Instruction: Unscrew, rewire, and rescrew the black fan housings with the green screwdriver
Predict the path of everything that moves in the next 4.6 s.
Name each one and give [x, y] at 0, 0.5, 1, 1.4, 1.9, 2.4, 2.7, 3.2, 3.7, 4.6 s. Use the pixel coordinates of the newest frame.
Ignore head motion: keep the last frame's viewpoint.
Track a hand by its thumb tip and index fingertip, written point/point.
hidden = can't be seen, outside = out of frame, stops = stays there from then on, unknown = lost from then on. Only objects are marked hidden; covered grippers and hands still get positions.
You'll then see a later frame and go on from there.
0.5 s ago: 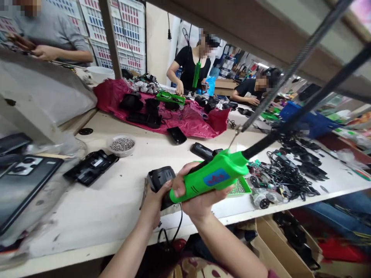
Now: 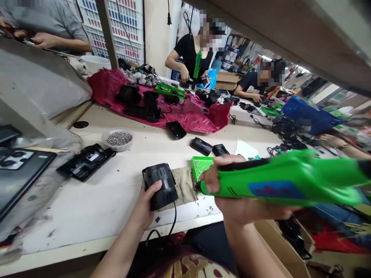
green electric screwdriver: [270, 181] [244, 177] [241, 196] [219, 163] [268, 185] [209, 128] stops
black fan housing with cord: [160, 185] [161, 186] [162, 188] [163, 185] [163, 185] [148, 197] [148, 198] [150, 192] [150, 190] [153, 185]
left hand: [161, 180]/[160, 174] [163, 180]/[160, 174] [167, 183]/[162, 175] [168, 176]/[163, 172] [169, 178]/[162, 174] [145, 197]/[147, 184] [145, 199]/[144, 184] [148, 188]/[147, 181] [150, 184]/[149, 179] [160, 177]/[152, 175]
right hand: [305, 206]/[224, 160] [266, 193]/[203, 171] [227, 184]/[197, 180] [239, 176]/[195, 156] [258, 186]/[230, 181] [226, 168]/[220, 157] [182, 185]/[179, 188] [182, 185]/[178, 186] [169, 190]/[167, 193] [172, 194]/[171, 196]

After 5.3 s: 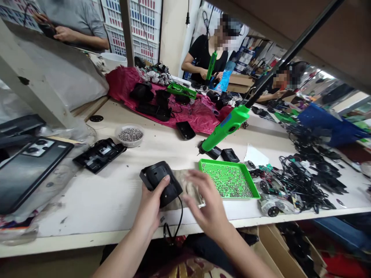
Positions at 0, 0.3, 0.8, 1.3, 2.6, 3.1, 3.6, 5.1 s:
green electric screwdriver: [225, 130] [234, 145] [236, 149] [233, 151] [247, 182] [243, 207] [286, 210] [311, 182]
black fan housing with cord: [162, 183] [160, 185] [164, 182] [159, 185] [166, 186] [165, 188] [164, 189] [172, 203]
left hand: [169, 175]/[158, 171] [165, 176]/[157, 171] [175, 188]/[162, 173] [162, 180]/[160, 173] [172, 181]/[165, 173] unknown
right hand: [188, 192]/[187, 176] [248, 150]/[225, 139] [247, 155]/[223, 145] [245, 153]/[220, 143] [265, 205]/[222, 173] [231, 225]/[188, 193] [303, 231]/[243, 173] [320, 202]/[268, 168]

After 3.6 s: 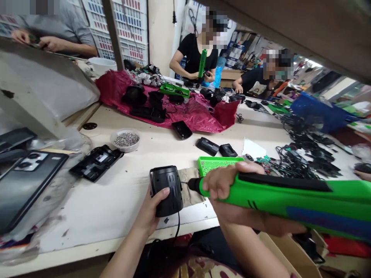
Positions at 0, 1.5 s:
green electric screwdriver: [284, 201] [306, 171]
black fan housing with cord: [166, 191] [176, 204]
left hand: [170, 187]/[166, 177] [183, 214]/[164, 181]
right hand: [302, 219]/[241, 168] [317, 188]/[265, 160]

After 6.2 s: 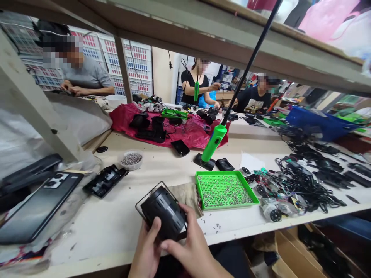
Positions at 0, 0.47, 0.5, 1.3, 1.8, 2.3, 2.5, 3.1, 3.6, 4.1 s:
green electric screwdriver: [213, 144] [201, 158] [199, 158] [229, 167] [216, 175] [228, 178] [208, 173] [208, 166] [203, 173] [215, 174]
black fan housing with cord: [164, 215] [164, 213] [164, 213] [163, 211] [164, 207] [168, 209] stops
right hand: [162, 245]/[177, 207] [210, 153]/[196, 149] [208, 155]/[195, 150] [213, 166]/[204, 157] [199, 174]/[193, 169] [205, 178]/[196, 168] [187, 180]/[181, 168] [171, 178]/[170, 164] [180, 179]/[175, 169] [200, 181]/[190, 168]

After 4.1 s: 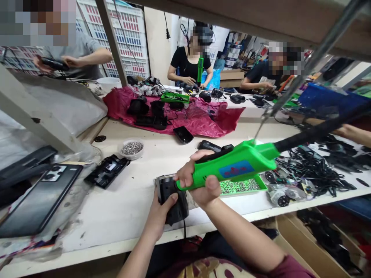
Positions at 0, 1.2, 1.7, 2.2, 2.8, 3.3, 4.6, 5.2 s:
green electric screwdriver: [227, 165] [250, 178] [234, 194] [266, 197] [212, 165] [229, 166] [214, 125] [214, 125]
black fan housing with cord: [172, 198] [169, 192] [171, 190] [171, 191] [172, 192] [173, 195] [174, 199] [167, 200]
black fan housing cover: hidden hidden hidden hidden hidden hidden [175, 197] [180, 185]
right hand: [212, 177]/[198, 160] [237, 184]/[219, 169] [202, 214]/[189, 190] [237, 219]/[210, 184] [185, 177]/[179, 162] [217, 174]/[199, 156] [170, 212]/[179, 177] [182, 191]/[182, 176]

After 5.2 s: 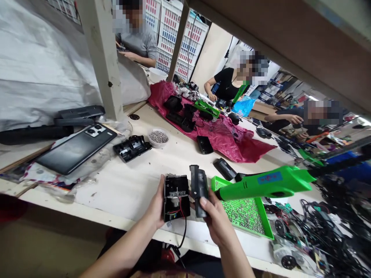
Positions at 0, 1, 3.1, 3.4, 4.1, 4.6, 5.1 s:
black fan housing cover: [199, 191] [191, 165] [197, 167] stops
left hand: [166, 175]/[186, 184] [169, 174]/[182, 178] unknown
right hand: [200, 197]/[198, 182] [187, 170]/[200, 158] [194, 205]/[192, 195] [192, 197]/[189, 192] stops

